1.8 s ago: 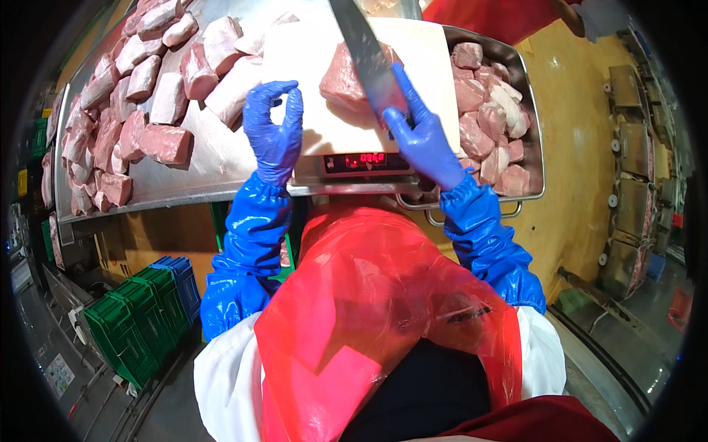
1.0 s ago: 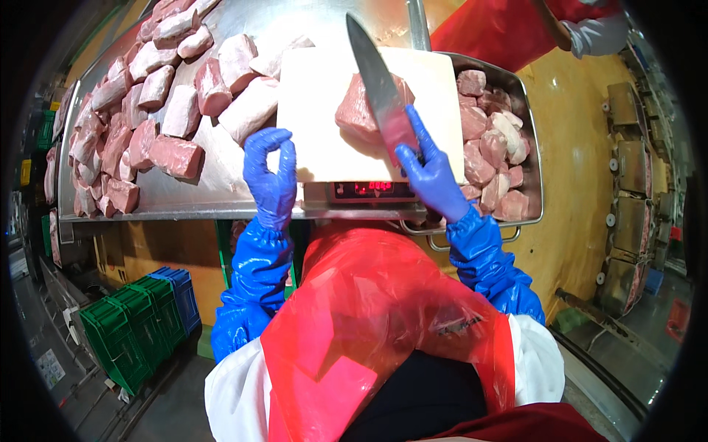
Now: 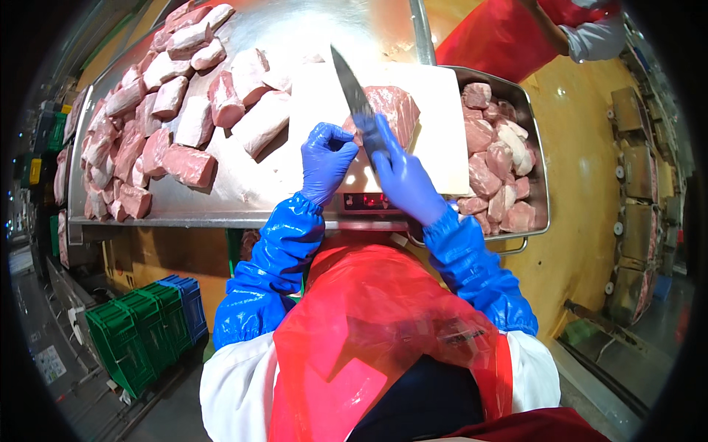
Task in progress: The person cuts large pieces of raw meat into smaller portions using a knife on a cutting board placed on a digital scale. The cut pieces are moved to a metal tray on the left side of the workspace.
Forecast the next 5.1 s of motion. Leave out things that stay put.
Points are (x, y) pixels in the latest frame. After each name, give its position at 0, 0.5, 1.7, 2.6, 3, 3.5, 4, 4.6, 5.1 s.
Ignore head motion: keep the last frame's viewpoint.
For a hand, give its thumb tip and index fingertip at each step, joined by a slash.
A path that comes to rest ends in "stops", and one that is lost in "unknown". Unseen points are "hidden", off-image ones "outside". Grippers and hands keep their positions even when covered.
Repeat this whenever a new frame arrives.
large kitchen knife: (361, 108) (350, 106) (436, 136) (395, 139) (421, 90) (388, 127) (396, 181) (363, 91) (370, 183)
long pork loin piece: (262, 123) (262, 123) (262, 123) (256, 137) (376, 121) (366, 118) stops
left hand: (352, 143)/(349, 140) (325, 139)/(320, 135) (372, 94)/(365, 80) (234, 145)/(252, 127) (370, 97)/(365, 80) (317, 212)/(318, 201) (348, 162)/(345, 156) (330, 151)/(336, 139) (332, 156)/(333, 147)
right hand: (382, 161)/(386, 121) (375, 168)/(371, 122) (430, 168)/(430, 152) (392, 180)/(393, 168) (406, 110)/(411, 103) (419, 170)/(416, 135) (440, 222)/(419, 188) (371, 141)/(383, 99) (391, 232)/(387, 191)

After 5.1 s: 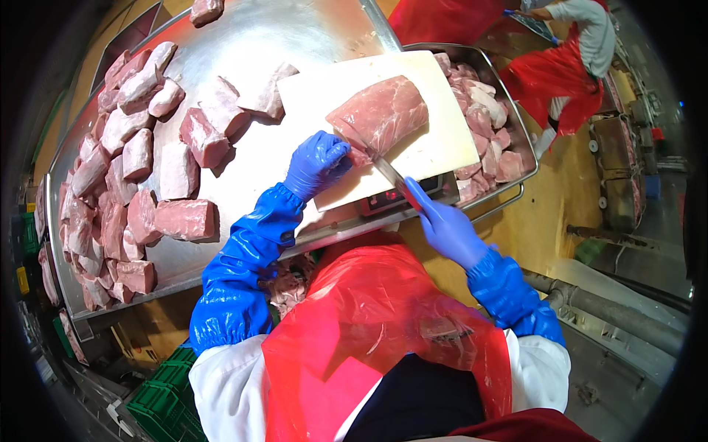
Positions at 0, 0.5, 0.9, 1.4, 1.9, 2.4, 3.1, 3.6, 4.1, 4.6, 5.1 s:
large kitchen knife: (392, 177) (338, 105) (428, 184) (379, 109) (404, 150) (425, 178) (448, 127) (411, 57) (381, 137) (390, 100) (411, 173)
flat meat slice: hidden (346, 148) (324, 129) (353, 169) (345, 167) (300, 121) hidden hidden hidden hidden hidden
small fatty meat trimming: hidden hidden hidden hidden hidden hidden hidden hidden hidden (353, 161) (332, 135)
left hand: (345, 161)/(346, 152) (343, 173)/(340, 168) (305, 139)/(296, 109) (359, 179)/(347, 160) (347, 177)/(333, 160) (294, 127)/(290, 114) (395, 101)/(391, 87) (360, 136)/(337, 117) (377, 158)/(376, 150) (353, 168)/(352, 155) (323, 141)/(317, 121)
right hand: (424, 217)/(412, 180) (368, 157)/(358, 115) (469, 232)/(461, 194) (404, 142)/(398, 100) (457, 189)/(433, 152) (496, 219)/(461, 189) (450, 163)/(460, 129) (410, 69)/(411, 48) (434, 163)/(406, 135) (430, 160)/(421, 117) (473, 228)/(451, 190)

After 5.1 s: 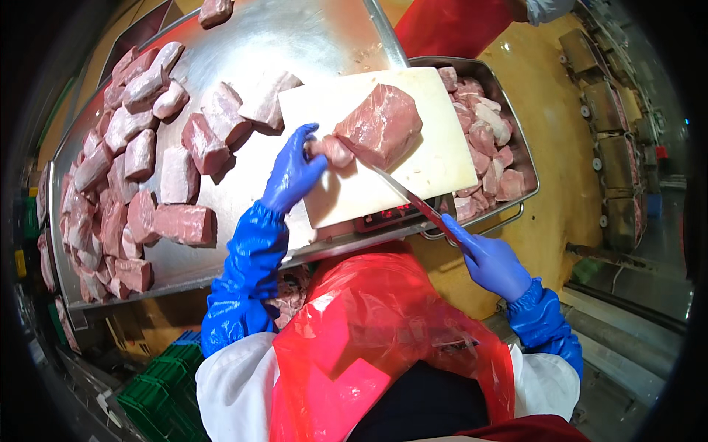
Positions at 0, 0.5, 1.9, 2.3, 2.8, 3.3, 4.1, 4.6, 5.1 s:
large kitchen knife: (407, 194) (366, 163) (475, 155) (461, 176) (407, 169) (389, 164) (399, 152) (452, 152) (515, 129)
long pork loin piece: (379, 126) (379, 126) (379, 126) (343, 137) (364, 146) (358, 144) (358, 144) (358, 144) (474, 129)
left hand: (322, 156)/(317, 135) (328, 152)/(329, 143) (303, 247)/(287, 233) (359, 120)/(346, 93) (389, 167)/(376, 128) (306, 132)/(348, 117) (245, 241)/(238, 232) (298, 264)/(290, 255) (444, 165)/(435, 139)
right hand: (467, 253)/(446, 215) (394, 224)/(388, 173) (474, 189)/(487, 155) (464, 213)/(473, 179) (429, 217)/(425, 173) (419, 194)/(396, 152) (402, 169)/(393, 125) (456, 180)/(458, 148) (511, 130)/(513, 128)

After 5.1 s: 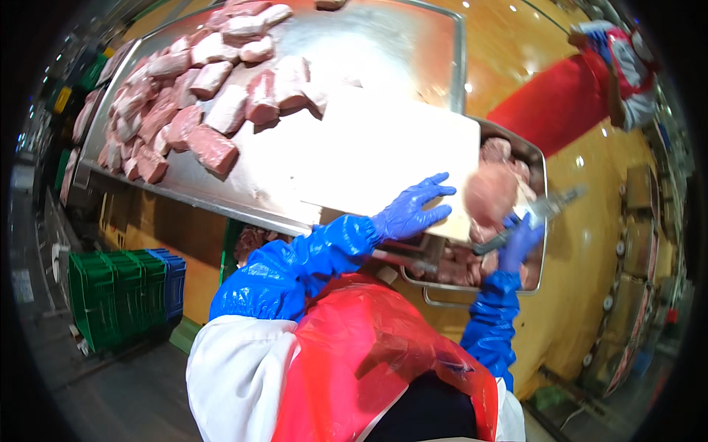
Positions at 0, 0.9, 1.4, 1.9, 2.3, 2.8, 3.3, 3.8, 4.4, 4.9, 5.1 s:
large kitchen knife: (533, 212) (479, 175) (427, 145) (376, 137) (388, 203) (363, 132) (357, 138) (383, 223) (450, 124) (403, 173) (437, 220)
thick fat-covered pork loin piece: (322, 95) (299, 95) (384, 160) (402, 156) (402, 156) (402, 156) (402, 156) (402, 156) (402, 143) stops
small meat scrap: hidden hidden hidden hidden hidden hidden (355, 175) (334, 148) hidden hidden hidden
left hand: (443, 209)/(446, 183) (278, 94)/(293, 94) (390, 131)/(398, 124) (355, 189)/(354, 180) (364, 180)/(362, 175) (355, 183)/(349, 179) (341, 169)/(337, 167) (312, 130)/(309, 125) (348, 184)/(357, 172) (322, 179)/(324, 176) (316, 172)/(316, 167)
right hand: (528, 211)/(532, 211) (461, 204)/(471, 191) (402, 166)/(419, 155) (388, 183)/(395, 149) (412, 258)/(408, 217) (375, 197)/(379, 154) (361, 203)/(366, 155) (398, 292)/(407, 247) (441, 151)/(454, 129) (433, 214)/(425, 178) (471, 248)/(455, 217)

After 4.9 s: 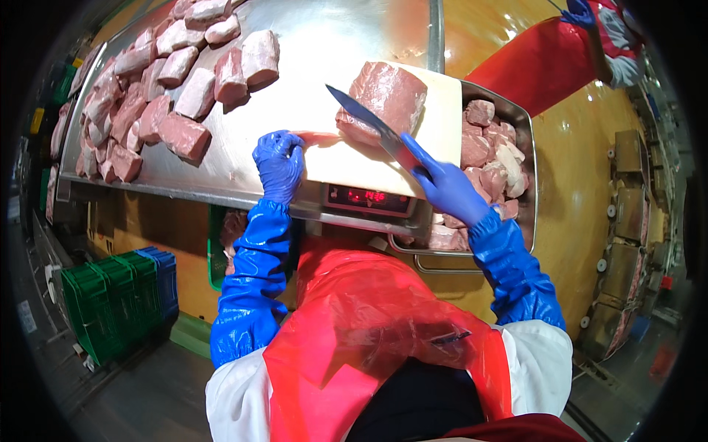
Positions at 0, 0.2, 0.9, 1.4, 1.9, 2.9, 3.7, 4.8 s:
large kitchen knife: (382, 133) (421, 181) (399, 179) (346, 121) (392, 174) (424, 87) (432, 155) (392, 155)
long meat trimming: (317, 138) (311, 132) (296, 123) (315, 110) (320, 116) hidden hidden hidden
left hand: (297, 146)/(298, 143) (290, 140)/(290, 135) (331, 142)/(328, 137) (334, 141)/(333, 134) (315, 133)/(313, 130) (368, 91)/(370, 67) (378, 158)/(371, 136) (334, 150)/(328, 149)
right hand: (417, 174)/(405, 137) (460, 209)/(440, 176) (448, 227)/(426, 184) (378, 186)/(368, 134) (441, 226)/(410, 186) (409, 98)/(438, 79) (469, 192)/(459, 158) (450, 201)/(418, 169)

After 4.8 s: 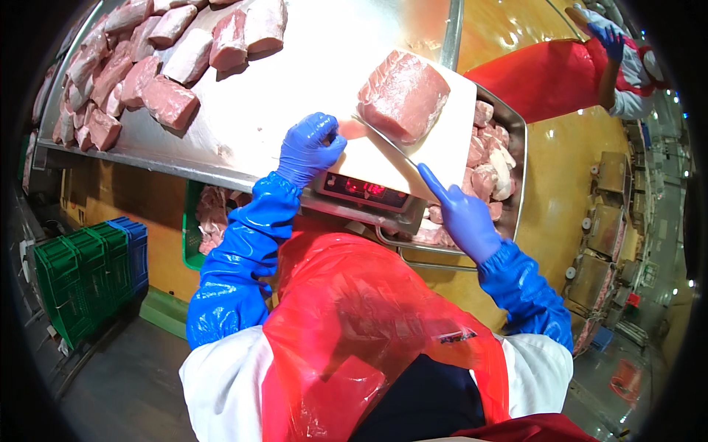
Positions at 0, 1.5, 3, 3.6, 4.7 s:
large kitchen knife: (398, 150) (383, 95) (350, 124) (404, 85) (369, 140)
left hand: (339, 136)/(332, 135) (357, 123)/(359, 114) (334, 86)/(331, 82) (228, 188)/(224, 172) (351, 130)/(340, 126)
right hand: (449, 205)/(424, 169) (390, 151)/(407, 111) (346, 199)/(364, 142) (410, 138)/(422, 95) (391, 211)/(389, 163)

